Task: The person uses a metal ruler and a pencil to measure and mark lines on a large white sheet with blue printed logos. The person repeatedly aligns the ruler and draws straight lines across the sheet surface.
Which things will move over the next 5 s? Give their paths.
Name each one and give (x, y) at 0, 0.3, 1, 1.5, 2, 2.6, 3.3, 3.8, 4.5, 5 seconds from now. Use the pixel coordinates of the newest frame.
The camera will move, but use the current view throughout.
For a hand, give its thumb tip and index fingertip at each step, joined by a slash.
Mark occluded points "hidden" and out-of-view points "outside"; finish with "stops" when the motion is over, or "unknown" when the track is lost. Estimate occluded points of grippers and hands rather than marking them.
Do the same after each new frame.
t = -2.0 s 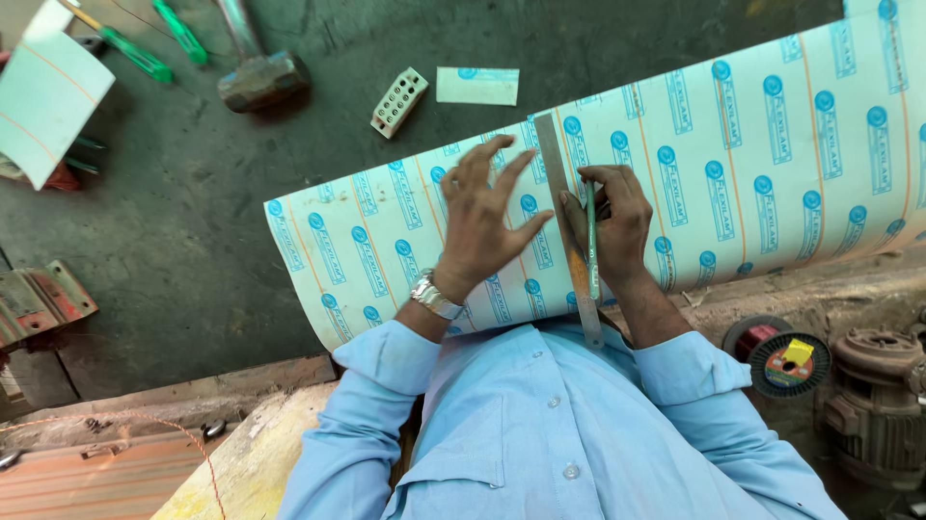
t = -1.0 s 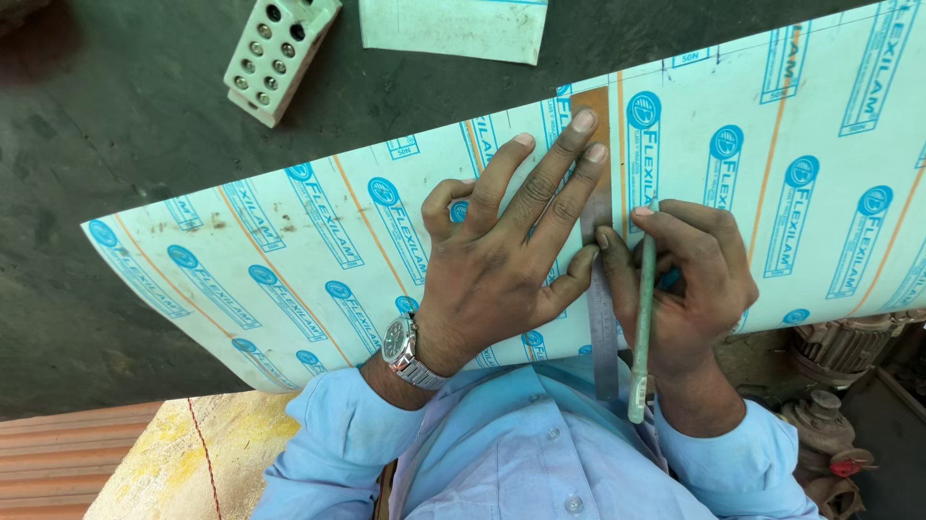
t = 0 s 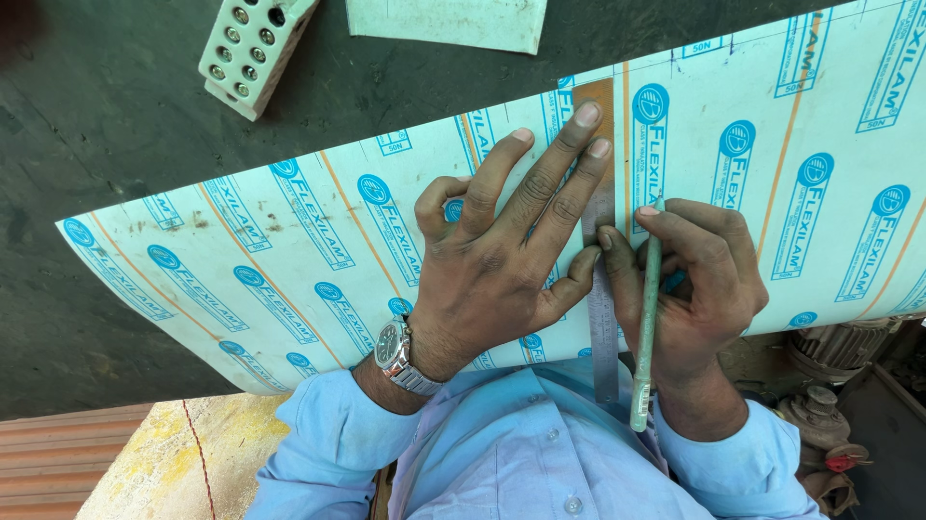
metal ruler: (599, 237) (598, 237) (598, 230) (598, 230) (597, 228) (595, 216) (595, 209) stops
green pen: (647, 313) (646, 314) (653, 309) (651, 310) (651, 311) (798, 304) (719, 331) (707, 333) stops
left hand: (586, 243)/(594, 146) (587, 244)/(592, 148) (595, 235)/(596, 138) (588, 236)/(595, 145) (591, 232)/(592, 142) (589, 219)/(592, 134) (586, 214)/(589, 132) (586, 214)/(588, 133) (585, 213)/(583, 132) (576, 218)/(583, 131)
right hand: (606, 226)/(647, 214) (605, 227)/(646, 215) (615, 231)/(652, 215) (608, 229)/(645, 214) (610, 229)/(647, 213) (731, 254)/(741, 229) (627, 234)/(649, 225) (619, 238)/(642, 231) stops

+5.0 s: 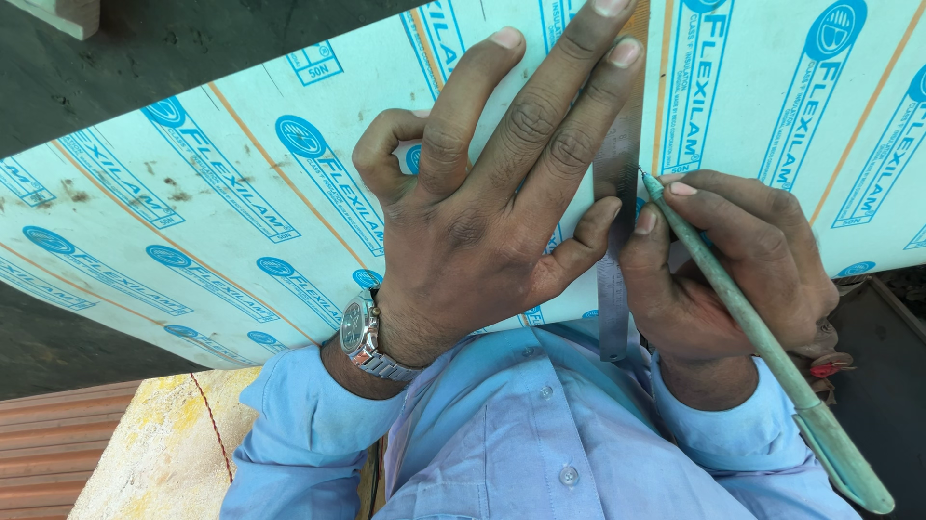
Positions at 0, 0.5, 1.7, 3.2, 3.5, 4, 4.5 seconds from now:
metal ruler: (616, 165) (619, 165) hidden (621, 171) (621, 197) (516, 288) (442, 266)
green pen: (760, 337) (761, 335) (759, 339) (761, 352) (796, 376) (612, 421) (552, 449)
large white sheet with blue logos: (579, 156) (579, 156) (579, 156) (579, 156) (579, 156) (707, 196) (684, 255)
right hand: (653, 198)/(684, 190) (654, 197)/(689, 188) (654, 195)/(686, 189) (664, 205)/(692, 196) (764, 249)/(772, 228) (549, 379)/(574, 378) (477, 422)/(488, 423)

